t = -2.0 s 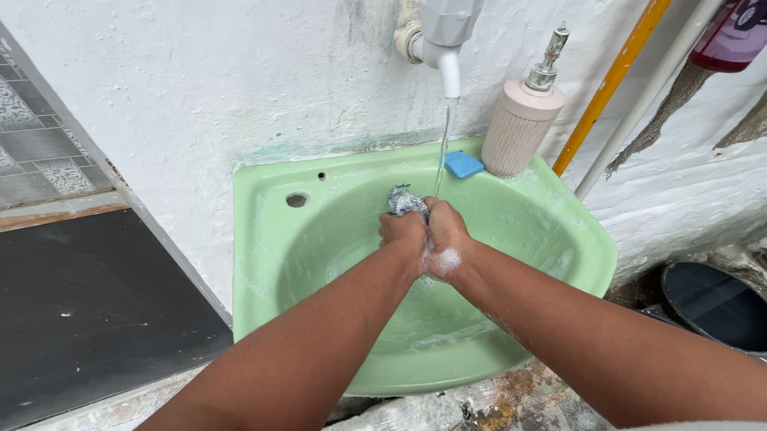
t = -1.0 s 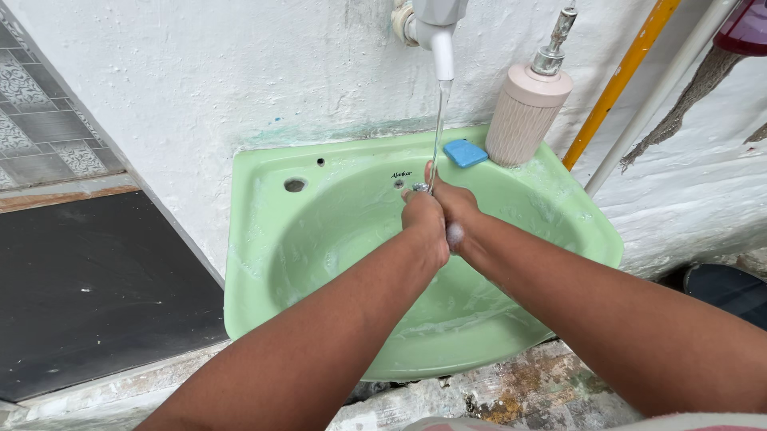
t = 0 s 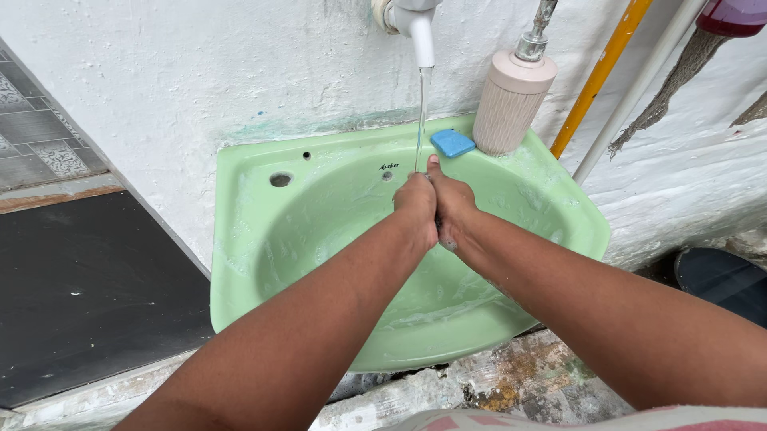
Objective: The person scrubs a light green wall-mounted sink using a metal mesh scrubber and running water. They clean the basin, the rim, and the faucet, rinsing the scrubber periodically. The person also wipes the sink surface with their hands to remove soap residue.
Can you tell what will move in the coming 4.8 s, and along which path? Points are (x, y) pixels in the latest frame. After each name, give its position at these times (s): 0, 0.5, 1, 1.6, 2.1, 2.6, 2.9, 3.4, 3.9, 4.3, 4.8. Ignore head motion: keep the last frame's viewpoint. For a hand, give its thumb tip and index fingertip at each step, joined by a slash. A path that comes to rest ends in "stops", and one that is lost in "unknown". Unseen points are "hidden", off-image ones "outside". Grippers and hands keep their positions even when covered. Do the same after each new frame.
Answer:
silver metal mesh scrubber: (406, 176) (413, 170) (429, 189) (433, 204) (435, 196) (427, 210) (402, 194) (275, 132) (282, 149) (288, 162) (288, 162)
left hand: (416, 173)/(432, 185) (400, 171)/(420, 184) (400, 179)/(423, 190) (404, 200)/(422, 201) (408, 193)/(429, 201) (428, 186)/(442, 187) (397, 186)/(401, 176) (269, 136)/(273, 126) (298, 166)/(299, 160) (335, 135)/(329, 132) (394, 172)/(402, 165)
right hand: (434, 159)/(416, 183) (411, 180)/(402, 176) (424, 150)/(430, 182) (427, 179)/(418, 194) (435, 169)/(421, 183) (422, 181)/(411, 182) (455, 178)/(437, 171) (447, 174)/(442, 165) (447, 186)/(444, 175) (440, 177)/(435, 167) (417, 166)/(413, 155)

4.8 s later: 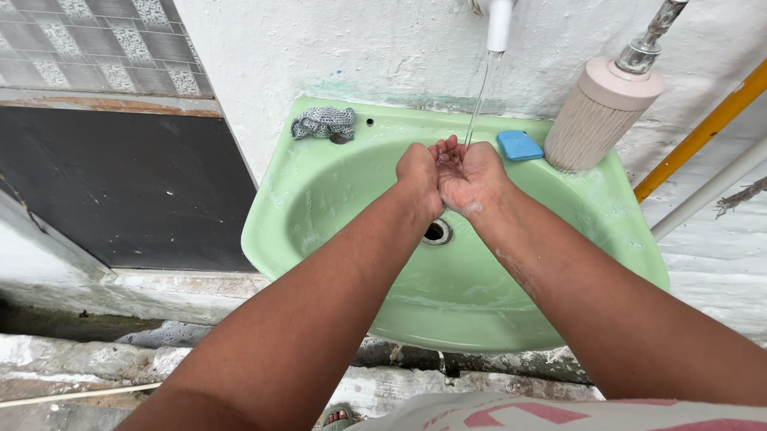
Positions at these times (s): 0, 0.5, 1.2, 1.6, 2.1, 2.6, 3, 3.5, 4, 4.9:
left hand: (429, 156)/(438, 151) (351, 200)/(357, 213) (405, 224)/(391, 229) (345, 232)/(340, 238) (344, 226)/(343, 231) (349, 225)/(339, 242) (317, 211)/(307, 177) (330, 210)/(300, 174) (335, 214)/(299, 178) (356, 244)/(341, 260)
right hand: (454, 155)/(451, 143) (352, 237)/(341, 236) (446, 212)/(431, 220) (414, 219)/(399, 217) (452, 298)/(414, 278) (441, 198)/(428, 204) (415, 193)/(422, 196) (412, 267)/(409, 259) (490, 288)/(488, 273) (568, 287)/(546, 285)

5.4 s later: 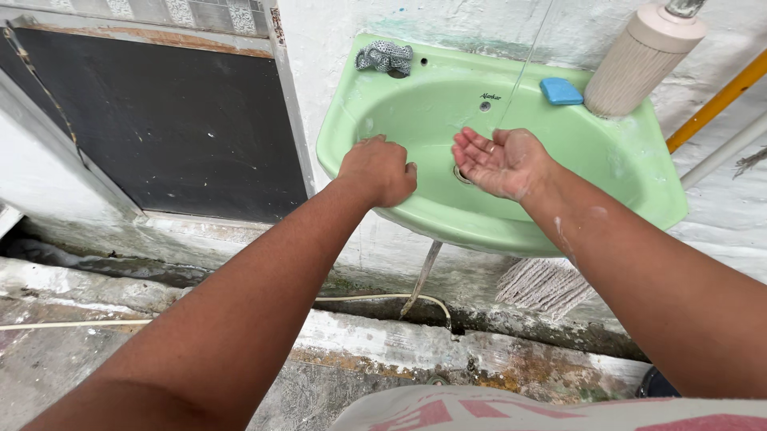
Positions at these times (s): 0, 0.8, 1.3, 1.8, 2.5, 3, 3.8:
left hand: (412, 165)/(391, 172) (466, 119)/(488, 120) (363, 84)/(357, 82) (331, 129)/(344, 125) (348, 109)/(342, 110) (344, 114)/(346, 100) (402, 163)/(364, 179)
right hand: (491, 134)/(465, 132) (497, 133)/(498, 123) (419, 74)/(397, 77) (372, 193)/(349, 154) (524, 114)/(521, 102) (398, 84)/(377, 93) (559, 207)/(550, 216)

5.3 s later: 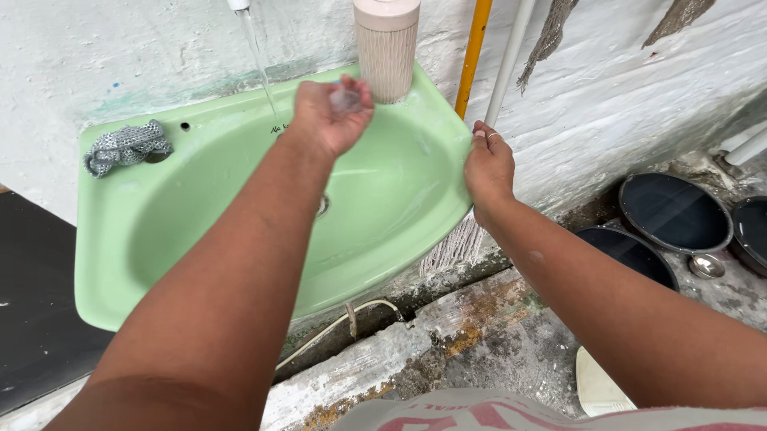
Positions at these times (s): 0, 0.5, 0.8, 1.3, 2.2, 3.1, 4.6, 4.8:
left hand: (337, 90)/(346, 82) (481, 152)/(472, 123) (417, 200)/(413, 183) (286, 144)/(288, 137) (436, 158)/(422, 113) (403, 78)/(420, 75) (389, 78)/(395, 77) (453, 119)/(465, 112)
right hand: (479, 132)/(475, 126) (497, 136)/(484, 128) (492, 135)/(476, 129) (471, 133)/(459, 114) (470, 138)/(458, 114) (467, 136)/(455, 113) (465, 132)/(453, 116) (461, 130)/(455, 117)

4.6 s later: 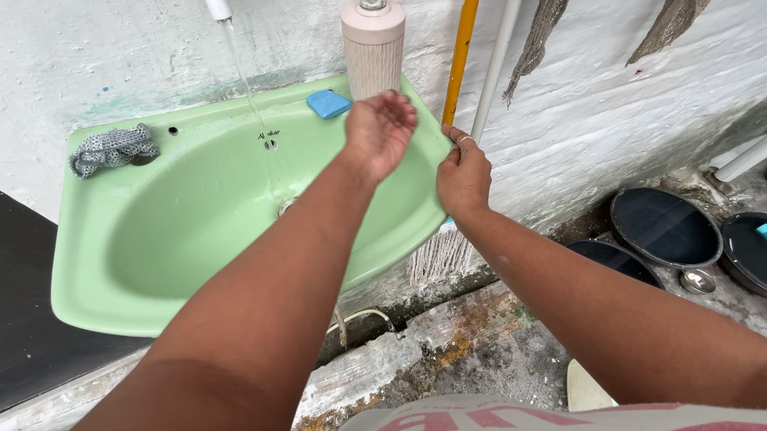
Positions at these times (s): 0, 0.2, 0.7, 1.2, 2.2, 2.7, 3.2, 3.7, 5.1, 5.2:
silver metal mesh scrubber: (114, 148) (114, 148) (114, 148) (114, 148) (97, 119) (126, 150) (122, 150) (109, 134) (100, 121) (100, 122)
left hand: (386, 97)/(391, 96) (446, 138)/(458, 131) (319, 269)/(310, 257) (241, 230)/(215, 224) (137, 119)/(140, 107) (148, 145)/(164, 147) (139, 144)/(161, 149) (116, 137)/(133, 124) (101, 133)/(109, 117) (101, 132)/(109, 116)
right hand: (458, 151)/(447, 135) (454, 149)/(449, 136) (413, 181)/(413, 139) (317, 150)/(288, 157) (169, 177)/(181, 152) (349, 167)/(333, 152) (350, 149)/(341, 139) (176, 158)/(180, 130) (165, 182)/(176, 161) (165, 184)/(164, 162)

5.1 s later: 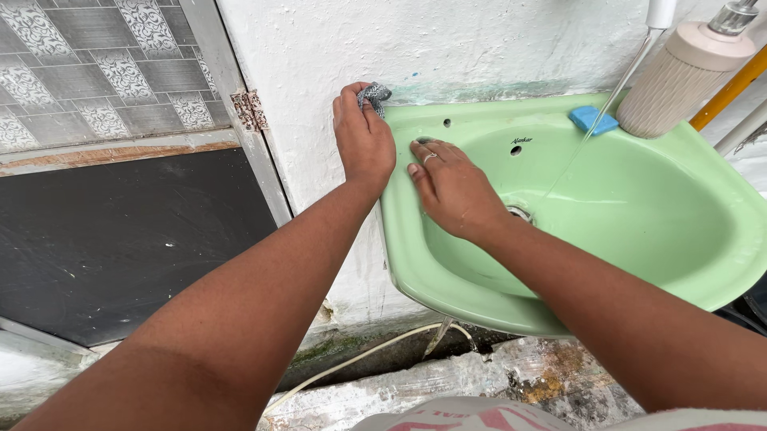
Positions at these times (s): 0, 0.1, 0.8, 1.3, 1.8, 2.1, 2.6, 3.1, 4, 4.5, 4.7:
silver metal mesh scrubber: (374, 96) (374, 97) (383, 94) (390, 97) (384, 96) (386, 95) (421, 128) (419, 131) (414, 135) stops
left hand: (364, 107)/(370, 93) (366, 106)/(372, 92) (373, 103)/(381, 91) (377, 103)/(385, 92) (372, 101)/(381, 89) (375, 101)/(382, 90) (403, 132)/(422, 112) (424, 138)/(431, 93) (472, 155)/(480, 112) (510, 183)/(512, 175) (515, 193)/(520, 195)
right hand: (417, 169)/(418, 147) (429, 172)/(421, 148) (581, 180)/(584, 165) (400, 165)/(396, 159) (407, 176)/(399, 150) (423, 212)/(399, 184) (590, 161)/(571, 147) (563, 152)/(550, 141) (516, 172)/(522, 117) (539, 158)/(523, 169) (539, 171)/(525, 171)

